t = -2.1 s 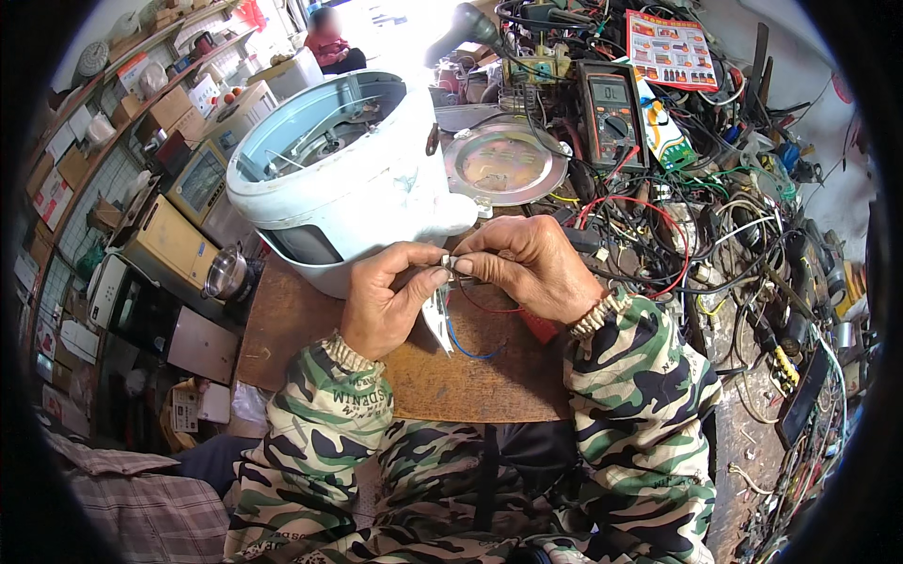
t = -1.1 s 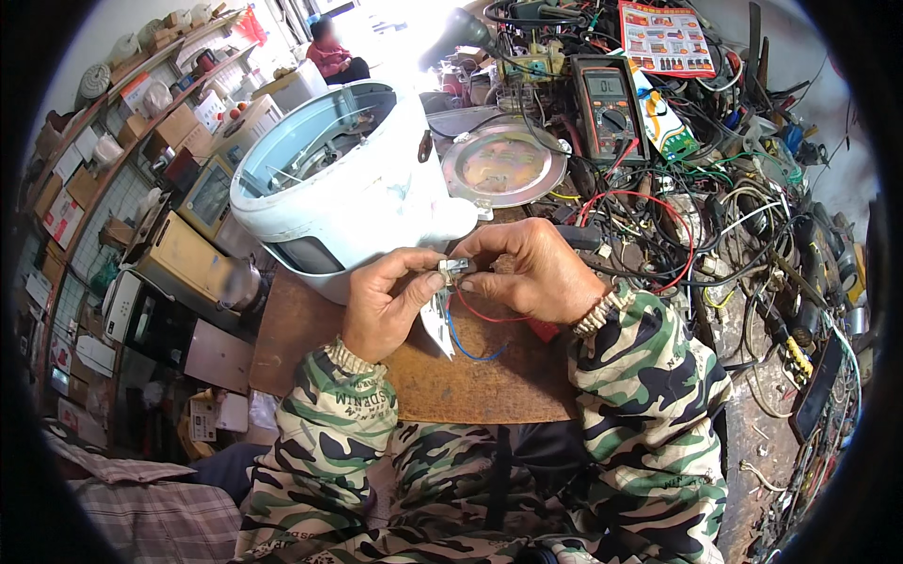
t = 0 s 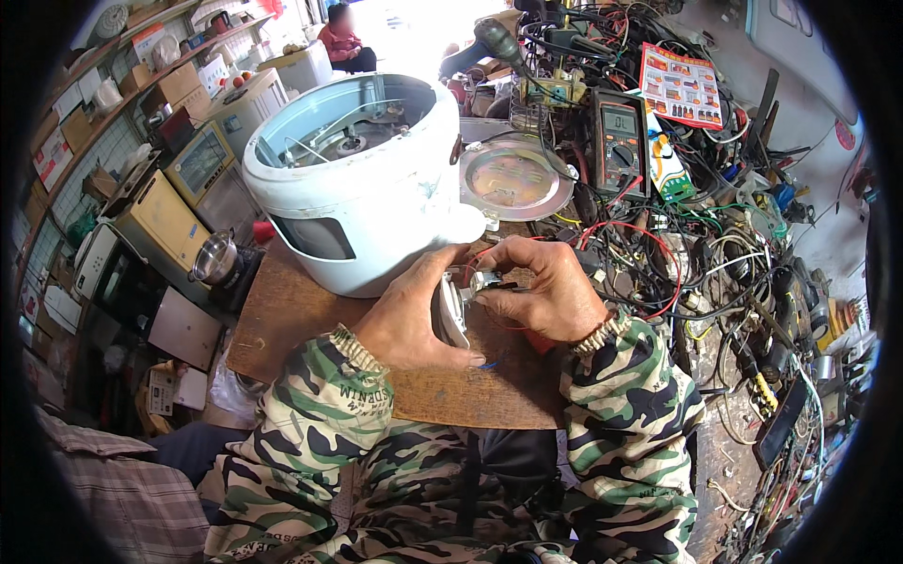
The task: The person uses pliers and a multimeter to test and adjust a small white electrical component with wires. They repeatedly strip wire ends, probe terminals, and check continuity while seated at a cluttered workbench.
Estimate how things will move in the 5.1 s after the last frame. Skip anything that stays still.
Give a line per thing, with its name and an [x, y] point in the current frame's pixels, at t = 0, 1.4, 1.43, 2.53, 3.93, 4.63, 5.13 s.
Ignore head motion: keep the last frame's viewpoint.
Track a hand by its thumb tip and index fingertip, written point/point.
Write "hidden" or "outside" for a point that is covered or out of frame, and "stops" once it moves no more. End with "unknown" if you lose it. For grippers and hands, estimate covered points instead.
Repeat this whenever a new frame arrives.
black-handled screwdriver: [587, 259] [587, 259] [587, 259] [587, 259] [558, 254] [545, 260] [548, 261]
left hand: [475, 355]/[463, 239] [483, 361]/[462, 238] [483, 360]/[463, 237] [455, 309]/[453, 280] [443, 289]/[445, 262] [443, 291]/[444, 264] [445, 294]/[444, 270]
right hand: [485, 299]/[485, 273] [489, 299]/[486, 281] [489, 298]/[485, 280] [473, 310]/[466, 269] [577, 255]/[584, 234] [569, 246]/[573, 253] [566, 257]/[580, 256]

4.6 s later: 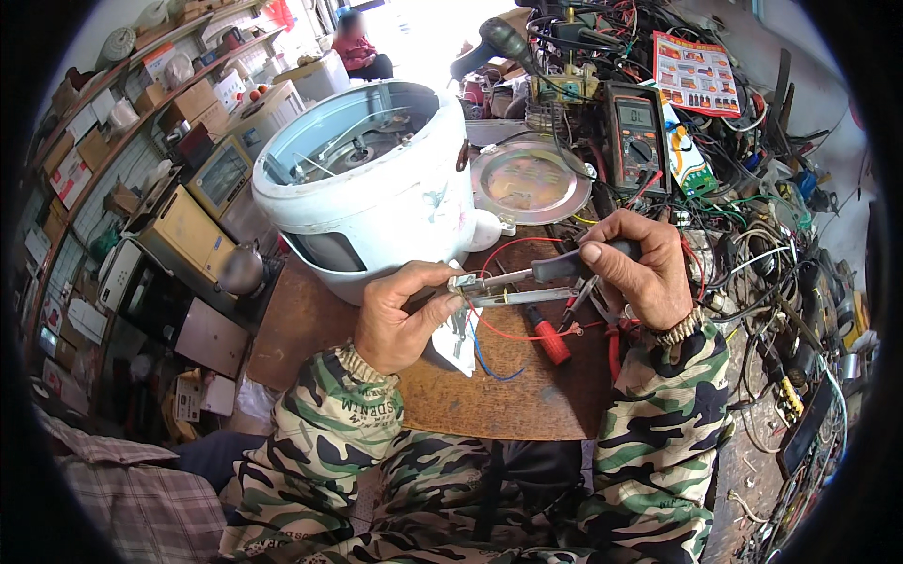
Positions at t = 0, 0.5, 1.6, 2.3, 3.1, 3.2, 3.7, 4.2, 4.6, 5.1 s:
white switch panel with metal lever and wires: [460, 313] [462, 315] [470, 320] [465, 319] [477, 321] [491, 320] [504, 326] stops
black-handled screwdriver: [559, 266] [561, 268] [574, 261] [529, 267] stops
multimeter probe with red lead: [574, 296] [574, 296] [574, 296] [585, 276] [629, 219] [624, 226] [560, 237] [464, 219] [471, 232] [477, 235]
multimeter probe with black lead: [586, 295] [586, 295] [586, 295] [601, 299] [623, 274] [624, 287] [554, 314] [593, 283] [595, 261] [594, 264]
left hand: [458, 300]/[459, 272] [461, 303]/[459, 278] [459, 307]/[460, 286] [453, 309]/[450, 285] [490, 336]/[480, 274] [497, 334]/[489, 279] [540, 293]/[540, 261] [474, 242]/[479, 238] [497, 257]/[485, 238] [498, 261]/[487, 243]
right hand: [585, 250]/[591, 258] [582, 263]/[597, 260] [607, 225]/[611, 242] [586, 257]/[606, 265] [636, 205]/[641, 204] [627, 212]/[627, 210] [545, 264]/[550, 243] [585, 243]/[597, 178] [612, 216]/[611, 214] [607, 221]/[607, 217]

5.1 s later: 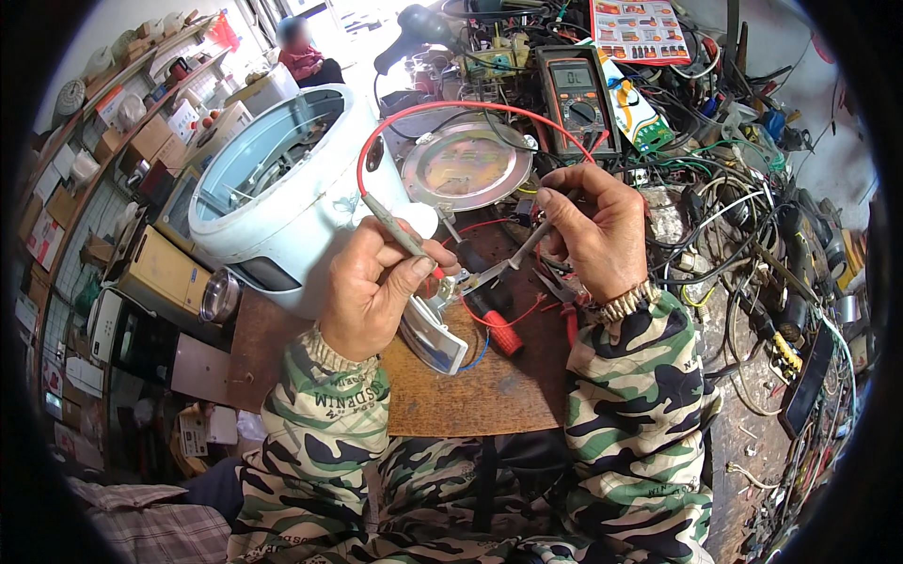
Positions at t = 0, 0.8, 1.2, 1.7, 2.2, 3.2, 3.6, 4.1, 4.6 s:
multimeter probe with red lead: [399, 233] [410, 243] [410, 243] [415, 250] [408, 253] [419, 245] [410, 244] stops
multimeter probe with black lead: [531, 243] [511, 244] [516, 236] [514, 243] [505, 247] stops
left hand: [424, 256]/[412, 239] [432, 263]/[419, 245] [431, 265]/[418, 247] [428, 268]/[418, 247] [429, 273]/[417, 250] [437, 268]/[432, 251] stops
right hand: [540, 194]/[541, 189] [521, 205]/[525, 205] [533, 194]/[533, 198] [527, 204]/[526, 204] [523, 211]/[525, 208] [493, 248]/[497, 232] [486, 258]/[493, 250] stops

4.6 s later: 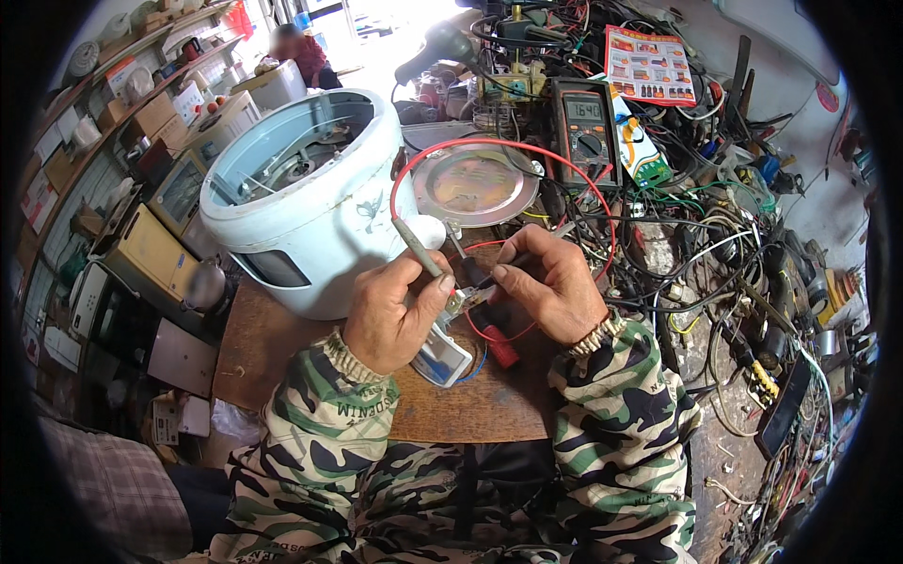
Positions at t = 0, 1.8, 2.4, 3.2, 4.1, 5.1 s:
multimeter probe with red lead: [423, 255] [409, 236] [345, 272] [368, 292] [349, 322] [360, 348]
multimeter probe with black lead: [511, 268] [575, 311] [503, 323] [495, 328] [510, 319] [514, 325]
left hand: [448, 278]/[444, 268] [429, 262]/[428, 262] [375, 287]/[384, 274] [391, 303]/[385, 289] [385, 311]/[383, 298] [389, 342]/[392, 336]
right hand: [498, 273]/[502, 268] [599, 250]/[567, 275] [496, 313]/[468, 314] [478, 321]/[456, 319] [488, 308]/[453, 298] [492, 314]/[461, 302]

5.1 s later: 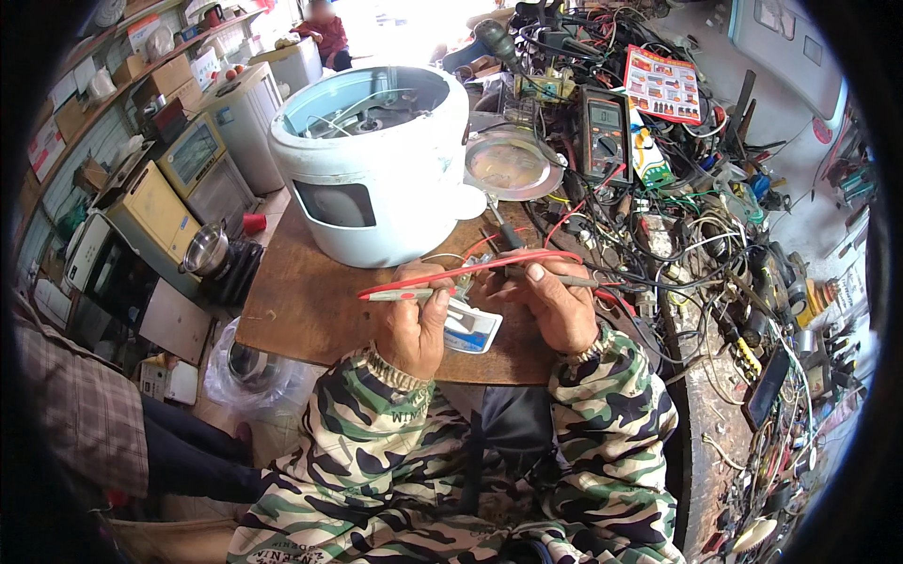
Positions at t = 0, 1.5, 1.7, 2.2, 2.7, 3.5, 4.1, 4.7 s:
white switch panel with metal lever and wires: [467, 312] [450, 350] [452, 347] [449, 353] [458, 351] [446, 342] [438, 329] [453, 309]
multimeter probe with red lead: [409, 295] [413, 320] [414, 318] [411, 323] [411, 320] [422, 313] [426, 300] [498, 198]
multimeter probe with black lead: [550, 279] [537, 290] [539, 290] [540, 292] [546, 288] [537, 279] [526, 268] [566, 249]
left hand: [440, 289]/[441, 285] [432, 314]/[433, 318] [435, 314]/[434, 318] [434, 318]/[432, 321] [442, 313]/[440, 316] [425, 301]/[427, 305] [418, 286]/[420, 292] [487, 209]/[469, 212]
right hand: [533, 268]/[505, 258] [514, 283]/[489, 298] [515, 282]/[490, 297] [516, 284]/[492, 299] [525, 277]/[498, 293] [516, 270]/[490, 288] [507, 260]/[485, 276] [553, 240]/[532, 264]

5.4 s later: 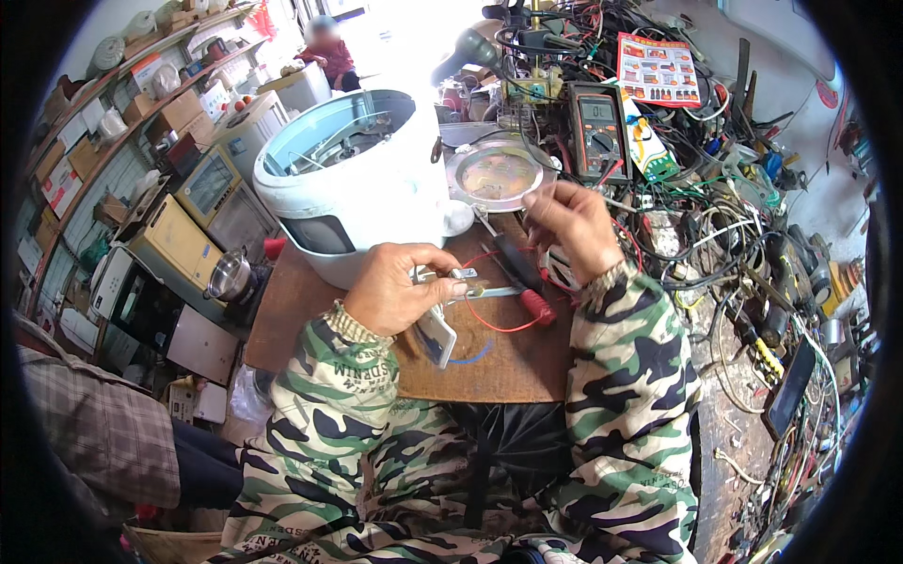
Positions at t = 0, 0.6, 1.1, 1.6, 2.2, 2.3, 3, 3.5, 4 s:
white switch panel with metal lever and wires: [437, 313] [450, 286] [446, 290] [433, 299] [440, 290] stops
black-handled screwdriver: [509, 254] [509, 254] [509, 254] [502, 247] [543, 243] [536, 246] [524, 254] [525, 282] [515, 279]
multimeter probe with red lead: [499, 212] [534, 211] stops
left hand: [456, 289]/[451, 271] [449, 266]/[458, 243] [436, 266]/[447, 248] [432, 282]/[441, 266] [436, 270]/[439, 257] [437, 272]/[439, 258] [442, 277]/[445, 261] [452, 288]/[453, 267] [443, 275]/[445, 260]
right hand: [523, 199]/[522, 212] [496, 274]/[499, 276] [581, 203]/[579, 214] [522, 272]/[538, 261] [581, 222]/[577, 232] [574, 225]/[570, 237] [555, 252]/[550, 256] [536, 295]/[551, 309] [517, 299]/[530, 300]

